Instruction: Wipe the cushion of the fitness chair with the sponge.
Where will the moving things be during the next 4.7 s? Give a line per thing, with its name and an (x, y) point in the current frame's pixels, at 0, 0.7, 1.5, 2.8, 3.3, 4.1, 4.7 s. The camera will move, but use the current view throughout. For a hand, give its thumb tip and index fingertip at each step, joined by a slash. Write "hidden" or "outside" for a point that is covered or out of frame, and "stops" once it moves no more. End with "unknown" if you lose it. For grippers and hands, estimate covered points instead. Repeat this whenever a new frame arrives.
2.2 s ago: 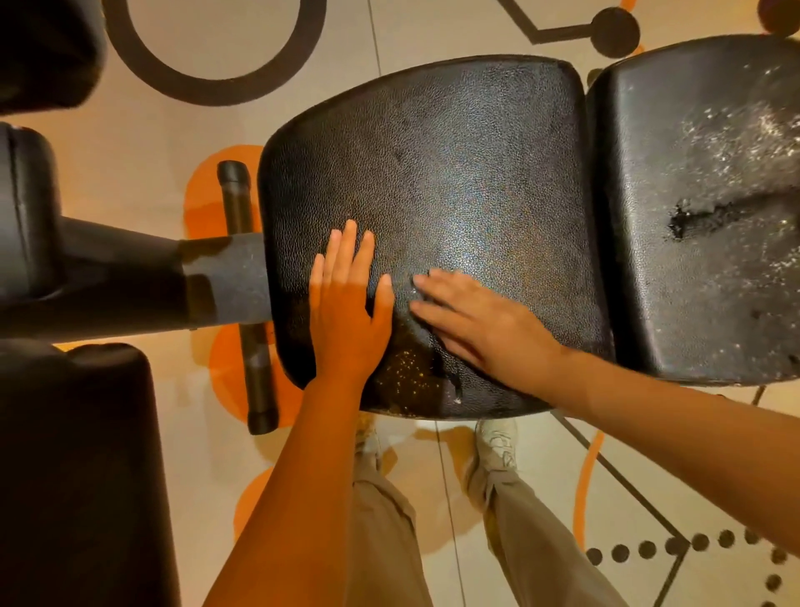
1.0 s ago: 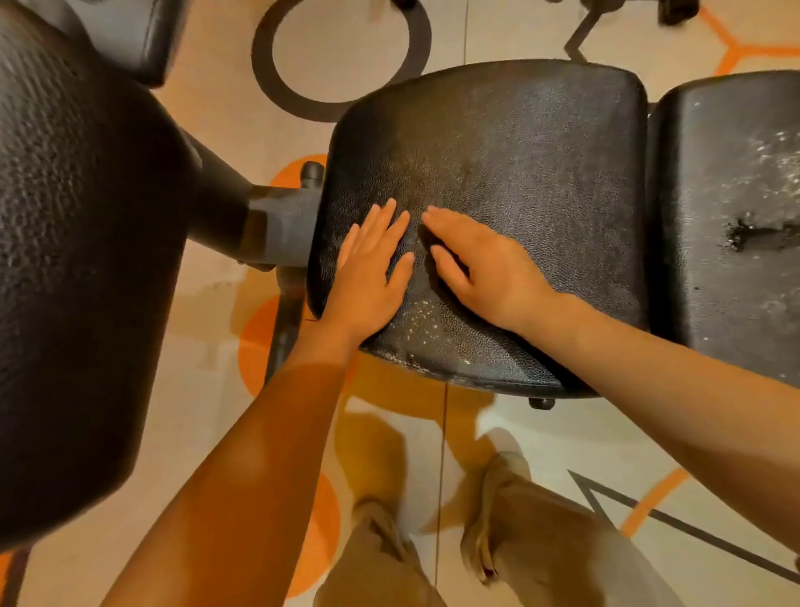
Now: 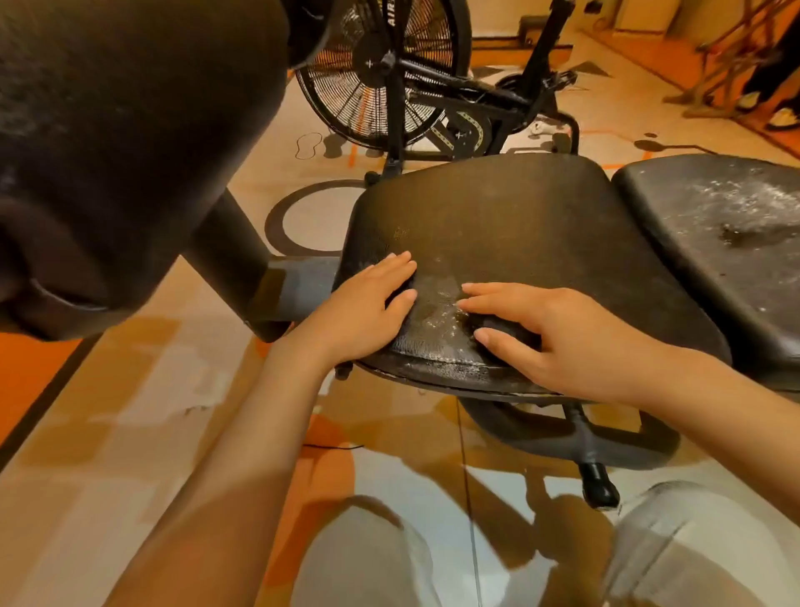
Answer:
small dark gray sponge: (506, 330) (475, 333) (464, 339) (468, 330) (482, 339) (469, 329) (464, 305)
left hand: (412, 287)/(415, 251) (397, 296)/(405, 256) (375, 304)/(387, 264) (372, 308)/(383, 268) (369, 308)/(369, 278) (400, 330)/(366, 303) (407, 327)/(368, 308)
right hand: (477, 333)/(451, 296) (447, 342)/(431, 295) (445, 339)/(415, 308) (490, 345)/(440, 327) (501, 368)/(451, 351) (470, 350)/(439, 334) (467, 317)/(438, 313)

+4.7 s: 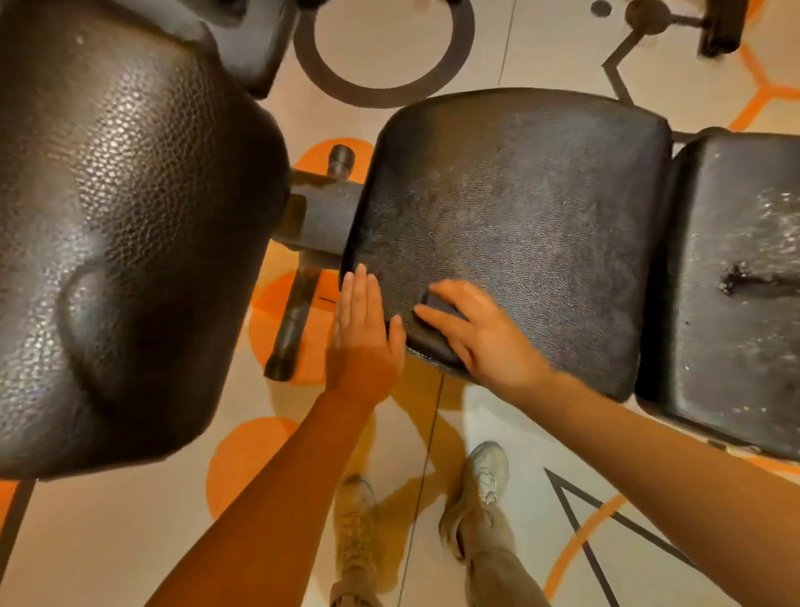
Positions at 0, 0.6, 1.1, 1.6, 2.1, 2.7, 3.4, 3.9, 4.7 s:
small dark gray sponge: (444, 309) (599, 310) (737, 235) (718, 183) (717, 188) (732, 153) (723, 264) (701, 281) (693, 402)
left hand: (396, 314)/(370, 280) (510, 313)/(492, 279) (634, 243)/(635, 196) (689, 212)/(662, 154) (686, 210)/(671, 146) (674, 212)/(672, 146) (684, 212)/(660, 159) (658, 235)/(651, 175) (660, 241)/(659, 176)
right hand: (441, 326)/(423, 307) (598, 334)/(573, 310) (728, 253)/(717, 227) (695, 210)/(706, 169) (713, 214)/(702, 183) (712, 187)/(719, 144) (717, 282)/(697, 264) (692, 296)/(682, 268) (683, 423)/(670, 386)

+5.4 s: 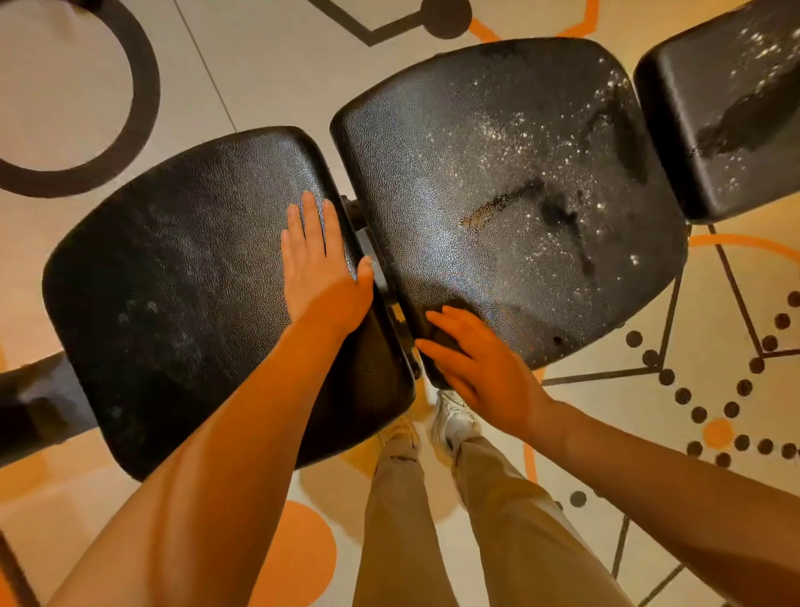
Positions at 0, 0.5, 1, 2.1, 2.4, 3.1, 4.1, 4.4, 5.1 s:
small dark gray sponge: (446, 339) (493, 284) (471, 286) (444, 292) (460, 163) (423, 140) (405, 98) (447, 205) (475, 203)
left hand: (364, 252)/(320, 198) (378, 261)/(320, 200) (400, 275)/(321, 205) (416, 269)/(320, 204) (413, 271)/(319, 201) (418, 265)/(322, 195) (412, 260)/(324, 220) (414, 262)/(326, 219) (416, 255)/(329, 225)
right hand: (440, 360)/(422, 338) (483, 301)/(474, 276) (480, 310)/(451, 292) (448, 311)/(424, 300) (449, 195)/(434, 167) (420, 168)/(404, 152) (409, 132)/(394, 93) (450, 235)/(424, 208) (476, 230)/(451, 202)

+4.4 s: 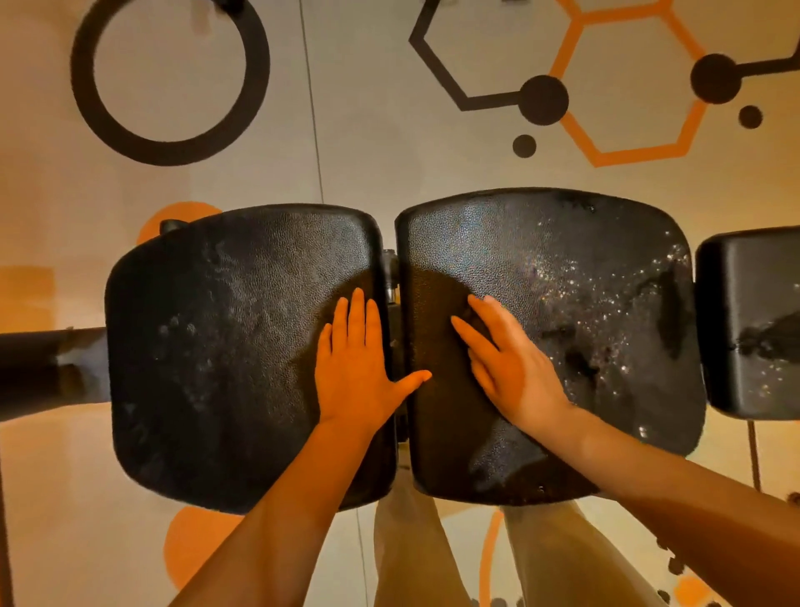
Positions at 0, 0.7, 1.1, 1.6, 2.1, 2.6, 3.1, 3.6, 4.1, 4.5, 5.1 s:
small dark gray sponge: (479, 324) (505, 332) (524, 171) (499, 334) (507, 276) (545, 246) (542, 332) (549, 287) (543, 295) (531, 433) (539, 386)
left hand: (431, 368)/(366, 299) (434, 364)/(367, 305) (440, 363)/(369, 291) (446, 366)/(368, 297) (465, 358)/(370, 297) (471, 360)/(370, 300) (466, 361)/(369, 298) (463, 361)/(370, 297) (463, 361)/(371, 295) (457, 363)/(373, 297) (453, 366)/(372, 297)
right hand: (472, 353)/(457, 319) (498, 357)/(483, 322) (516, 195)/(512, 162) (509, 359)/(478, 336) (507, 307)/(491, 276) (536, 269)/(525, 242) (532, 363)/(522, 327) (540, 304)/(542, 277) (533, 312)/(529, 292) (517, 450)/(508, 422) (528, 408)/(523, 382)

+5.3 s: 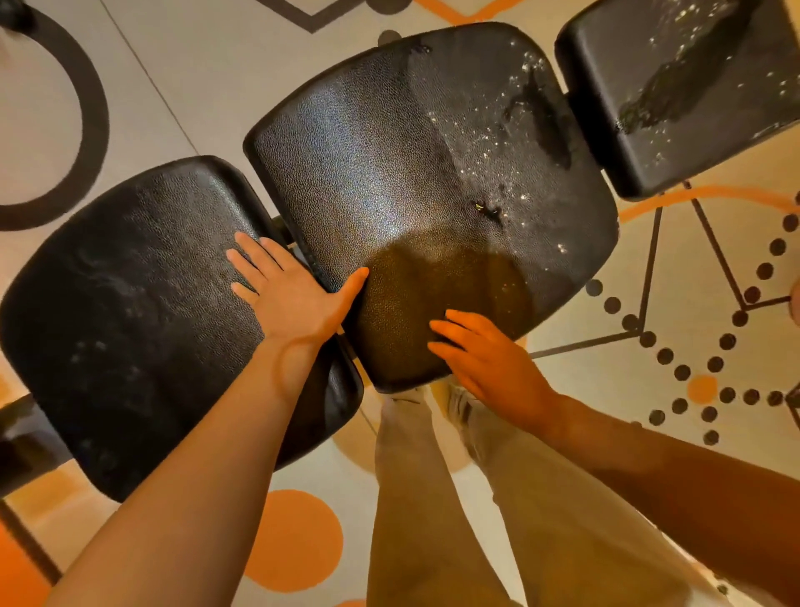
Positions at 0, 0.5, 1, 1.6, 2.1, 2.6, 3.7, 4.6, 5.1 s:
small dark gray sponge: (451, 338) (429, 350) (517, 279) (529, 251) (474, 280) (453, 266) (474, 158) (436, 176) (441, 80)
left hand: (364, 268)/(259, 237) (365, 269)/(258, 240) (365, 270)/(258, 240) (409, 297)/(357, 246) (449, 324)/(405, 264) (451, 325)/(403, 261) (455, 323)/(391, 250) (450, 320)/(387, 238) (450, 325)/(387, 250)
right hand: (447, 362)/(430, 343) (430, 368)/(410, 352) (513, 296)/(507, 271) (521, 270)/(514, 249) (478, 296)/(457, 285) (459, 290)/(434, 275) (471, 184)/(456, 166) (439, 201)/(422, 180) (439, 114)/(428, 91)

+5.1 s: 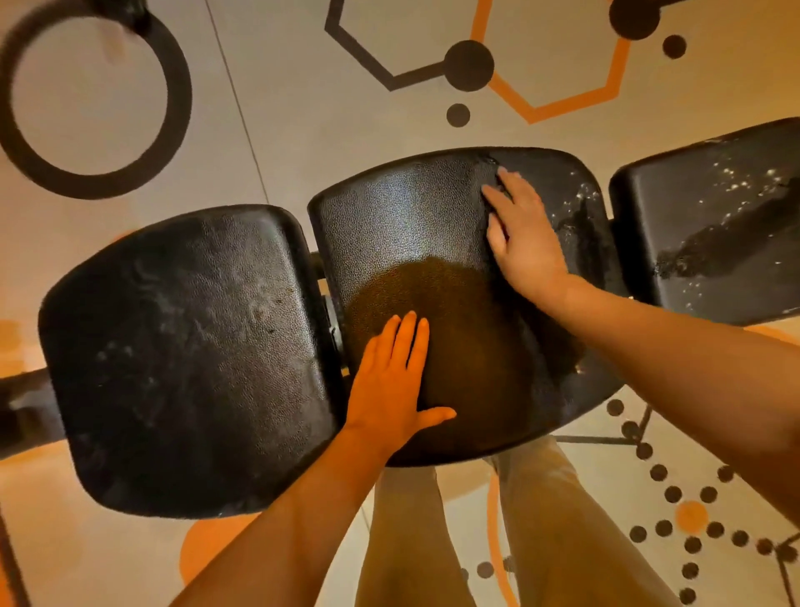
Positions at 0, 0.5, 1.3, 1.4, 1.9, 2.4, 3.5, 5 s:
small dark gray sponge: (500, 192) (478, 274) (483, 177) (497, 134) (468, 248) (482, 286) (540, 193) (594, 278)
left hand: (456, 416)/(413, 328) (454, 424)/(410, 324) (460, 411)/(413, 324) (462, 397)/(417, 319) (464, 375)/(420, 320) (467, 363)/(423, 322) (478, 358)/(423, 321) (493, 339)/(422, 315)
right hand: (491, 220)/(486, 196) (492, 297)/(462, 281) (492, 205)/(468, 180) (494, 156)/(481, 129) (485, 266)/(452, 254) (499, 313)/(463, 293) (547, 222)/(526, 188) (592, 301)/(573, 272)

